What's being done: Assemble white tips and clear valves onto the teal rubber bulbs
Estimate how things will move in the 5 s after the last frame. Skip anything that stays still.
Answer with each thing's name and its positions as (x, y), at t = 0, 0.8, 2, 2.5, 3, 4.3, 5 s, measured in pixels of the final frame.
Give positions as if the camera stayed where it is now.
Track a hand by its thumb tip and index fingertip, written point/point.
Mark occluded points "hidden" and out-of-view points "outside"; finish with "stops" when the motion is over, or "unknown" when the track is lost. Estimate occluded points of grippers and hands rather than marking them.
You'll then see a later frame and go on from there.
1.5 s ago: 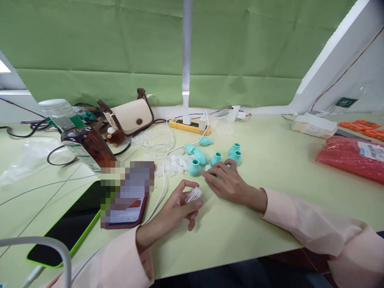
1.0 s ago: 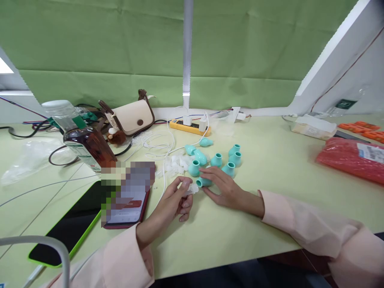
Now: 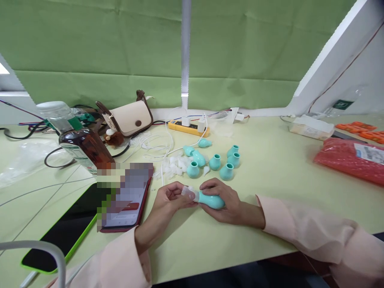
teal rubber bulb: (212, 201) (213, 207) (210, 203) (183, 205) (176, 208) (179, 210) (181, 216)
clear plastic valve: (190, 194) (193, 206) (192, 205) (184, 188) (188, 193) (194, 208) (194, 207)
white cone tip: (206, 170) (206, 170) (206, 170) (206, 169) (204, 180) (205, 203) (203, 202)
left hand: (196, 195)/(192, 194) (197, 209)/(190, 218) (197, 210)/(193, 214) (185, 190)/(183, 192) (189, 197)/(190, 195) (194, 209)/(198, 215) (196, 201)/(193, 220)
right hand: (203, 205)/(203, 195) (204, 212)/(202, 203) (199, 219)/(199, 198) (212, 173)/(204, 170) (206, 181)/(206, 184) (211, 211)/(201, 204) (205, 208)/(200, 207)

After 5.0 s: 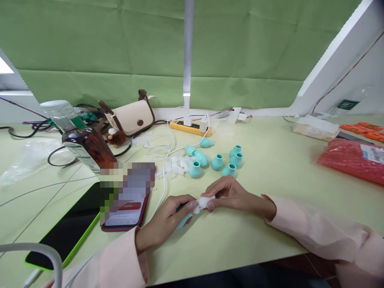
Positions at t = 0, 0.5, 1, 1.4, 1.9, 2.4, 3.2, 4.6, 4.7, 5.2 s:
teal rubber bulb: (184, 216) (187, 216) (260, 160) (248, 152) stops
clear plastic valve: (197, 207) (197, 209) (267, 144) (251, 143) stops
white cone tip: (206, 202) (206, 205) (272, 136) (254, 138) stops
clear plastic valve: hidden hidden hidden hidden hidden hidden (194, 203) (202, 206) stops
left hand: (199, 201)/(195, 221) (196, 204)/(202, 214) (192, 201)/(197, 199) (190, 201)/(198, 202) (179, 187)/(181, 173) (168, 187)/(177, 188) (181, 190)/(186, 182) (171, 189)/(166, 186) (169, 188)/(167, 189) (166, 189)/(169, 193)
right hand: (208, 209)/(203, 207) (208, 213)/(203, 207) (275, 125)/(272, 132) (256, 133)/(257, 137) (253, 133)/(258, 140) (256, 130)/(258, 136) (198, 206)/(195, 202) (202, 214)/(195, 208) stops

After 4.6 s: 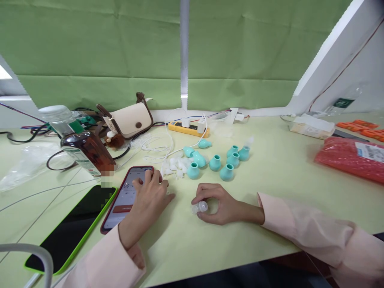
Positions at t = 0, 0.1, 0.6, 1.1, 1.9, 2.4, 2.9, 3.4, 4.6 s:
clear plastic valve: (200, 207) (200, 207) (200, 206) (198, 209) (200, 206) (201, 207) (203, 205) (198, 205) (188, 199)
left hand: (169, 190)/(165, 188) (168, 190)/(166, 191) (164, 191)/(167, 195) (193, 208)/(193, 208) (195, 209)/(198, 205) (196, 207)/(201, 209) (197, 208)/(203, 206) (197, 210)/(204, 197) (189, 205)/(187, 200)
right hand: (200, 214)/(193, 209) (200, 214)/(193, 208) (200, 213)/(192, 207) (197, 218)/(191, 208) (196, 215)/(193, 207) (197, 216)/(197, 210) (197, 213)/(198, 210) (198, 212)/(195, 209) (196, 186)/(200, 158)

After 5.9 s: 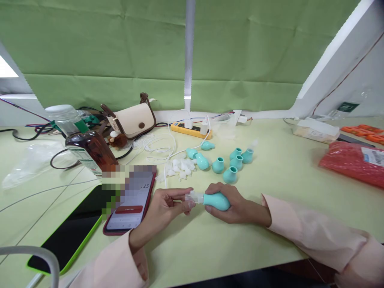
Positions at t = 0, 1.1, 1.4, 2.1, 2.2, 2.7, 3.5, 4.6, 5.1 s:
teal rubber bulb: (217, 202) (213, 199) (213, 201) (204, 221) (194, 227) (188, 225) (186, 219) (187, 225) (259, 173)
clear plastic valve: (195, 198) (195, 203) (197, 206) (195, 209) (199, 214) (200, 213) (196, 212) (198, 221) (261, 162)
white cone tip: hidden hidden hidden hidden hidden hidden (201, 204) (203, 216) (263, 155)
left hand: (195, 205)/(196, 191) (193, 211)/(199, 195) (193, 212)/(204, 198) (199, 215)/(201, 208) (200, 222)/(204, 213) (202, 219)/(204, 218) (204, 219)/(202, 218) (207, 227)/(209, 220) (198, 218)/(206, 209)
right hand: (210, 209)/(208, 197) (205, 210)/(206, 199) (208, 215)/(205, 199) (210, 190)/(198, 186) (202, 181)/(194, 176) (191, 175)/(191, 176) (207, 200)/(201, 198) (208, 218)/(203, 215) (261, 153)/(265, 156)

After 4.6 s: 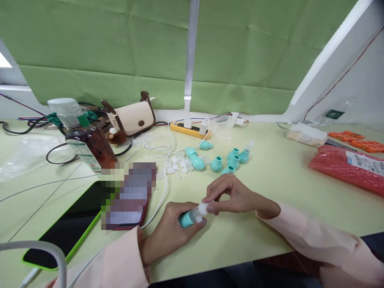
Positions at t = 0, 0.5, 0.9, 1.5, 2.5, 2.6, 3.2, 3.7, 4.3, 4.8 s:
teal rubber bulb: (187, 219) (255, 171) (250, 167) stops
clear plastic valve: (197, 215) (257, 161) stops
white cone tip: (204, 209) (259, 154) stops
clear plastic valve: hidden hidden hidden hidden hidden hidden (193, 180) (185, 185) (187, 195) (190, 193)
left hand: (206, 220)/(208, 214) (198, 212)/(205, 204) (197, 212)/(206, 212) (195, 211)/(205, 214) (192, 204)/(198, 205) (192, 204)/(197, 204) (190, 191)/(189, 182) (185, 184)/(184, 185) (192, 200)/(191, 194) (195, 197)/(192, 185)
right hand: (208, 211)/(202, 209) (257, 153)/(261, 155) (257, 150)/(259, 150) (191, 172)/(180, 164) (207, 175)/(203, 177) (209, 176)/(204, 179) (195, 184)/(187, 181) (186, 184)/(182, 179) (186, 183)/(187, 187) (201, 195)/(195, 188)

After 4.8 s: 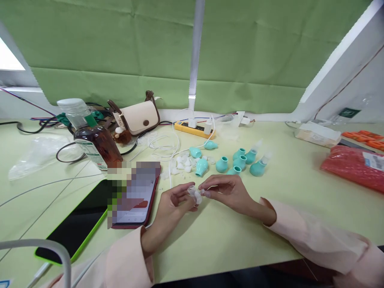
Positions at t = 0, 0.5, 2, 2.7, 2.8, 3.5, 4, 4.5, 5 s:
teal rubber bulb: (202, 167) (202, 167) (202, 167) (202, 167) (201, 168) (208, 198) (206, 201) (208, 205) (207, 205)
clear plastic valve: (195, 194) (196, 196) (195, 192) (195, 197) (197, 197) (188, 186) (188, 190) (188, 189) (190, 185)
left hand: (201, 198)/(197, 185) (200, 197)/(199, 187) (195, 193)/(198, 182) (203, 204)/(197, 192) (204, 203)/(200, 192) (192, 188)/(186, 179) (193, 191)/(185, 175) (193, 192)/(186, 177) (209, 222)/(192, 170)
right hand: (207, 196)/(201, 189) (204, 197)/(199, 191) (210, 203)/(203, 184) (215, 170)/(196, 166) (212, 170)/(199, 169) (202, 203)/(204, 191) (199, 207)/(202, 193) (202, 196)/(204, 197) (206, 188)/(193, 194)

